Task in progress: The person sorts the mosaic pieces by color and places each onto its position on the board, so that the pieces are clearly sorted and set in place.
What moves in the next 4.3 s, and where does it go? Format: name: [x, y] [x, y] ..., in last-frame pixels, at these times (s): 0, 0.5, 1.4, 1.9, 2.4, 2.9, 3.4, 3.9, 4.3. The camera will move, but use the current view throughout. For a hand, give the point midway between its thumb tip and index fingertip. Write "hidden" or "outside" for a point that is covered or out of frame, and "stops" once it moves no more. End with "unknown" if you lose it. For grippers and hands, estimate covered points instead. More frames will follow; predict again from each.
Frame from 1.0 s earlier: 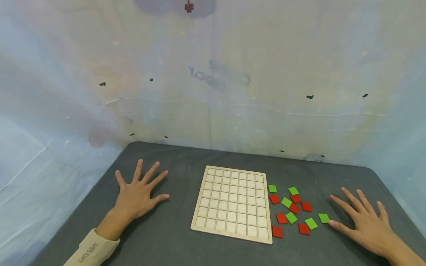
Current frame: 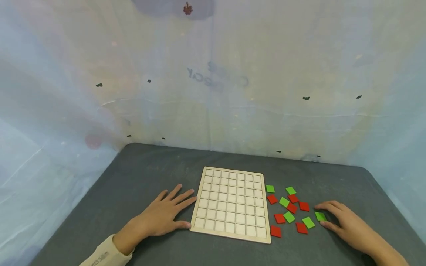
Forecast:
green square tile: [321, 216] [320, 216] [321, 217] [321, 217] [307, 213] [291, 210] [276, 206] [258, 196] [244, 193]
right hand: [314, 219] [315, 221] [316, 221] [316, 221] [304, 216] [286, 212] [271, 208] [255, 200] [241, 196]

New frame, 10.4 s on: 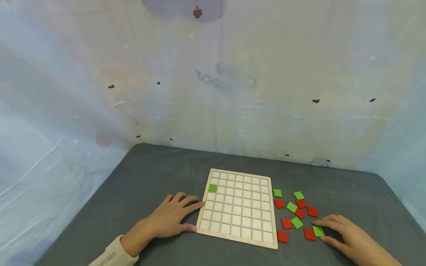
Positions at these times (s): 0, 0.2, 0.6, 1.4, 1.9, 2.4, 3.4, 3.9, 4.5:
green square tile: [319, 231] [319, 231] [319, 231] [323, 228] [324, 225] [327, 222] [324, 220] [317, 221] [306, 220]
right hand: [313, 235] [314, 237] [314, 237] [318, 232] [319, 228] [322, 225] [320, 223] [313, 224] [300, 221]

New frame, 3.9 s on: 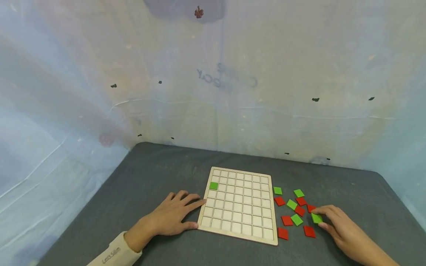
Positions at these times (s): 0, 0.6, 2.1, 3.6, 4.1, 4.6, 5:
green square tile: [317, 218] [305, 217] [279, 212] [258, 195] [250, 190] [246, 190] [244, 184]
right hand: [312, 221] [300, 218] [275, 215] [254, 199] [246, 193] [242, 192] [239, 187]

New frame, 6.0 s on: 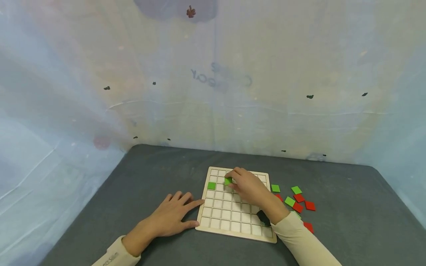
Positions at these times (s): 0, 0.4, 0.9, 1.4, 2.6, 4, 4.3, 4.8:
green square tile: [228, 181] [221, 185] stops
right hand: [224, 183] [217, 187] [216, 189] [216, 189] [215, 190] [252, 190] [265, 192] [285, 191]

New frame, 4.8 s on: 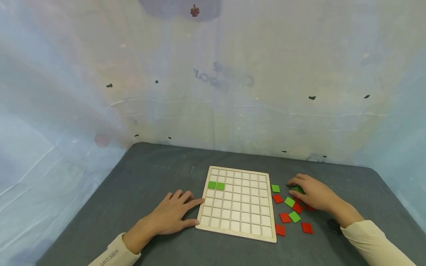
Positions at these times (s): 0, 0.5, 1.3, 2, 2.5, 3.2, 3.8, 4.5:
green square tile: [298, 189] [302, 190] [303, 193] [305, 192] [305, 192] [302, 192] [295, 194] [288, 196]
right hand: [285, 191] [295, 193] [299, 197] [301, 197] [301, 195] [299, 196] [291, 196] [284, 197]

